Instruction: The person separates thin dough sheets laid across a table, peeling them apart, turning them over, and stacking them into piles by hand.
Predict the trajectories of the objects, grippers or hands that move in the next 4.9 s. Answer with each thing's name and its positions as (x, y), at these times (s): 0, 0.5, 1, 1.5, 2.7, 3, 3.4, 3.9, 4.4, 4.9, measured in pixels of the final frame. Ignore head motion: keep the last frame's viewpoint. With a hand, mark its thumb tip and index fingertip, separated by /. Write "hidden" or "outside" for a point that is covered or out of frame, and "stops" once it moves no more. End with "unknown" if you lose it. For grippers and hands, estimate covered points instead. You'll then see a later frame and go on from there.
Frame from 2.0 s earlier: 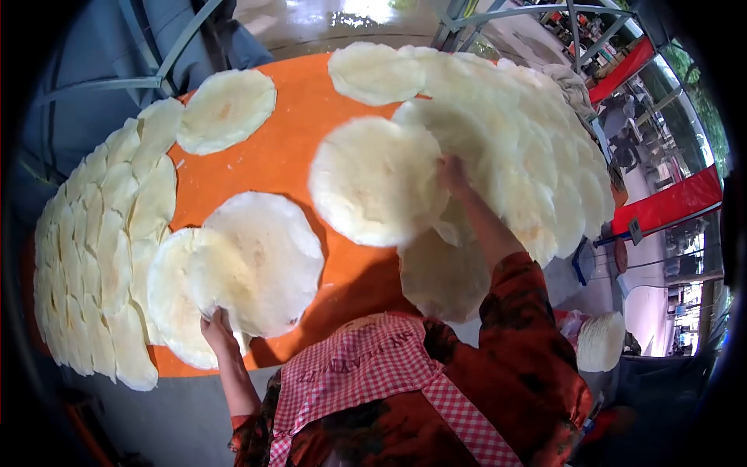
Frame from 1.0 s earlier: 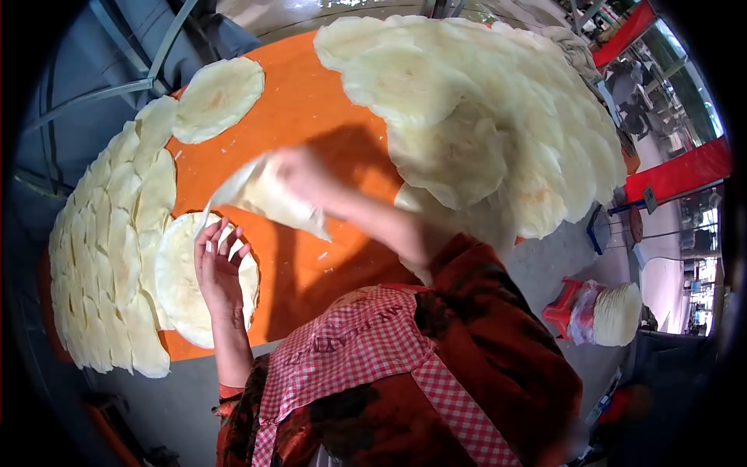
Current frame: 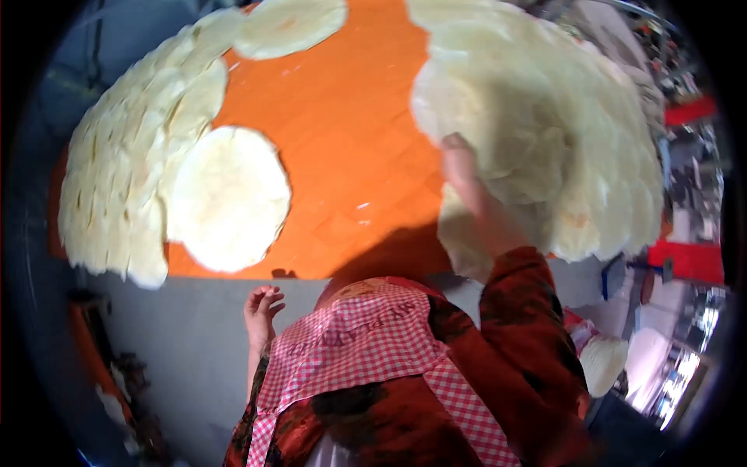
round pale dough sheet: (230, 198) (230, 198) (197, 188) (235, 189) (378, 166) (426, 177) (410, 205) stops
round dough sheet with browned center: hidden hidden hidden (228, 196) (231, 213) (224, 213) (194, 210) (333, 77) (373, 90) (373, 90)
round pale dough sheet: (288, 23) (288, 23) (288, 23) (288, 23) (288, 23) (288, 23) (288, 23) (288, 23) (288, 23) outside
left hand: (271, 292)/(269, 288) (249, 289)/(250, 285) (177, 261)/(183, 253) (187, 224)/(210, 208) (173, 245)/(187, 232) (179, 260)/(192, 244) (165, 244)/(182, 229) (211, 216)/(212, 205) (250, 201)/(249, 190) (241, 200)/(240, 189)
right hand: (448, 153)/(444, 145) (294, 197)/(302, 189) (196, 145)/(198, 143) (222, 251)/(222, 233) (432, 183)/(432, 179) (481, 211)/(485, 205) (196, 266)/(194, 246) (403, 75)/(410, 67) (317, 46)/(320, 51) outside

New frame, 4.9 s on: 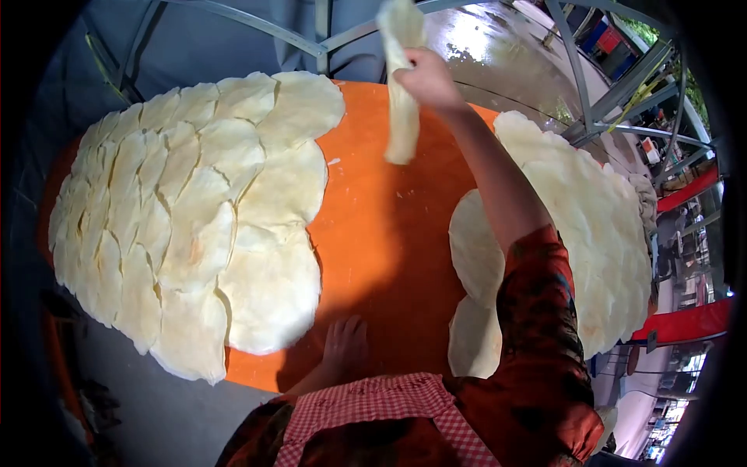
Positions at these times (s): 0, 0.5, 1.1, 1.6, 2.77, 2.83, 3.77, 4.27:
round pale dough sheet: (403, 84) (330, 285) (331, 289) (389, 202) (519, 169) (519, 169) hidden hidden
round dough sheet with orange spot: hidden hidden (312, 330) (326, 299) (439, 118) (448, 124) (362, 173) (362, 173)
stack of dough sheets: (271, 288) (271, 288) (271, 288) (271, 288) (271, 288) (271, 288) (284, 283) (203, 317)
left hand: (362, 336)/(364, 325) (269, 327)/(295, 313) (282, 323)/(303, 315) (285, 334)/(279, 322) (352, 340)/(353, 329) (353, 339)/(353, 328) (238, 385)/(241, 386) (155, 373)/(160, 365)
right hand: (400, 79)/(400, 73) (311, 360)/(307, 341) (316, 349)/(321, 342) (437, 182)/(436, 180) (491, 140)/(490, 136) (485, 155)/(487, 156) (292, 328)/(293, 319) (176, 373)/(171, 365)

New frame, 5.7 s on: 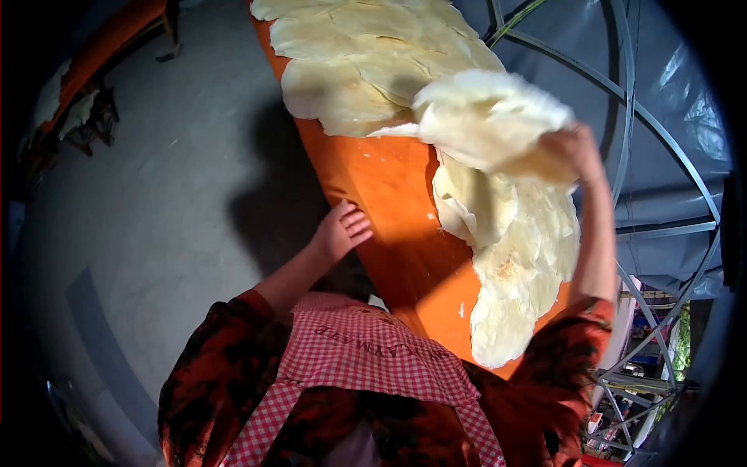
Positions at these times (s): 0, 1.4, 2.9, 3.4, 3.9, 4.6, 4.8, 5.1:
stack of dough sheets: (493, 123) outside outside (343, 16) (283, 45) (343, 97) (452, 124) (484, 195)
left hand: (343, 202)/(357, 208) (279, 69)/(306, 85) (270, 22)/(286, 28) (273, 14)/(290, 22) (275, 37)/(291, 51) (288, 26)/(307, 41) (388, 56)/(407, 76) (420, 154)/(434, 174)
right hand: (546, 142)/(547, 148) outside (318, 18)/(320, 12) (309, 19)/(308, 20) (263, 30)/(261, 28) (341, 120)/(334, 105) (452, 175)/(453, 160) (465, 240)/(469, 225)

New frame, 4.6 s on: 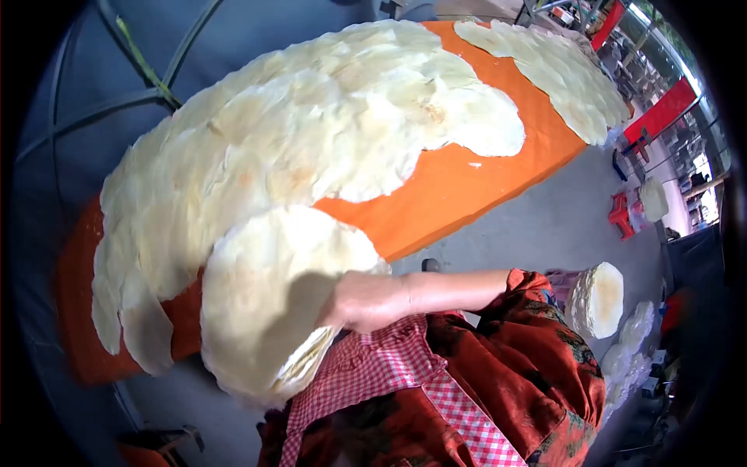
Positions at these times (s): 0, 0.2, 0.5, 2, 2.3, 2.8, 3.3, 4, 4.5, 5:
stack of dough sheets: (286, 298) (314, 176) (367, 132) (408, 99) (415, 108) (435, 89) (481, 105) (503, 131) (503, 87) (460, 125)
left hand: (198, 357)/(208, 330) (229, 249)/(246, 222) (330, 204)/(347, 187) (426, 151)/(415, 151) (421, 149)/(412, 156) (439, 146)/(429, 143) (474, 139)/(473, 146) (432, 143)/(441, 149) (423, 135)/(433, 142) (410, 144)/(417, 146)
right hand: (347, 319)/(331, 327) (402, 202)/(388, 201) (415, 158)/(400, 152) (450, 97)/(447, 87) (456, 107)/(462, 107) (470, 81)/(466, 78) (515, 107)/(516, 111) (545, 128)/(540, 125) (555, 124)/(554, 117) (492, 165)/(489, 173)

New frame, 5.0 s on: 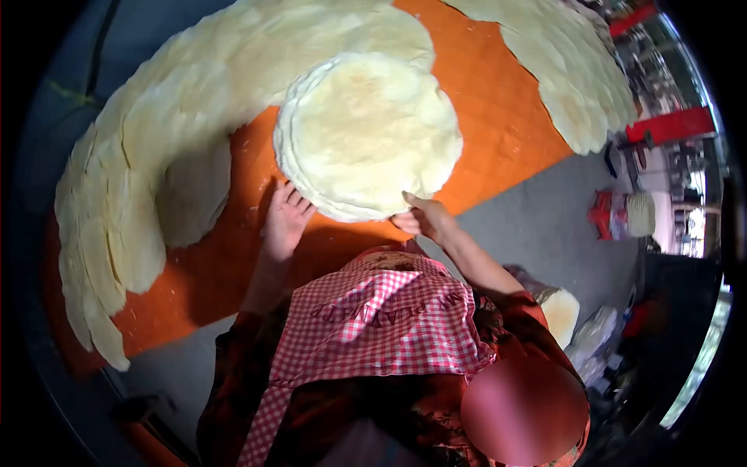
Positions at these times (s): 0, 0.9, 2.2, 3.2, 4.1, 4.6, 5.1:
thin round dough sheet: hidden (364, 126) (359, 120) (389, 49) (371, 133) (370, 129) (383, 72)
left hand: (275, 185)/(296, 176) (320, 174)/(310, 166) (314, 175)/(317, 171) (303, 170)/(300, 163) (327, 187)/(326, 187) (335, 180)/(343, 181) (355, 183)/(345, 179)
right hand: (407, 198)/(404, 205) (367, 173)/(361, 166) (356, 171)/(345, 160) (422, 40)/(411, 34) (381, 197)/(369, 177) (383, 200)/(377, 172) (423, 44)/(430, 41)

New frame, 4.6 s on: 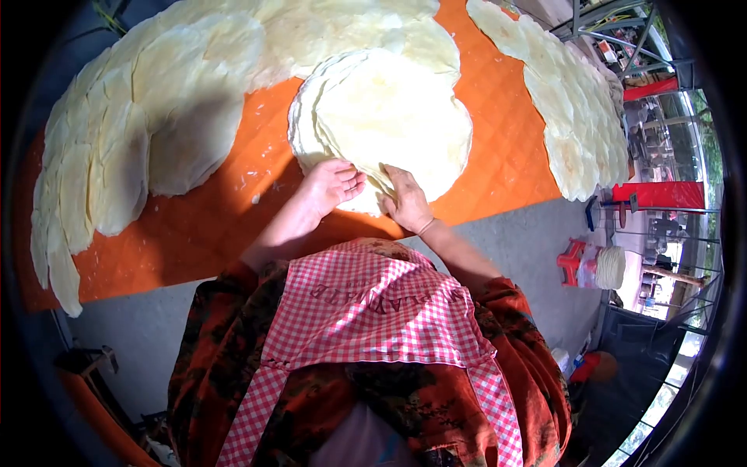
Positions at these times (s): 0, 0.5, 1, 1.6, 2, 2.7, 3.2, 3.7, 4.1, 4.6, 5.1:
stack of dough sheets: (379, 131) (379, 131) (379, 131) (379, 131) (379, 131) (379, 131) (379, 131) (379, 131) (386, 131) (400, 130) (393, 136)
thin round dough sheet: (392, 124) (420, 74) (448, 28) (432, 55) (403, 115) (399, 120) (381, 74) (405, 106) (395, 126) (410, 124) (403, 137)
left hand: (346, 163)/(353, 166) (363, 172)/(353, 166) (339, 168)/(327, 159) (350, 162)/(343, 163) (354, 162)/(346, 160) (347, 167)/(346, 164) (351, 141)/(352, 139) (318, 136)/(331, 131) (339, 149)/(330, 145) (341, 145)/(340, 143) (341, 156)/(336, 149)
right hand: (386, 194)/(388, 166) (465, 61)/(469, 60) (499, 62)/(495, 60) (462, 108)/(446, 93) (408, 161)/(402, 151) (389, 177)/(388, 160) (448, 101)/(437, 92) (470, 114)/(464, 110) (455, 139)/(452, 134) (469, 134)/(468, 125) (441, 194)/(444, 182)

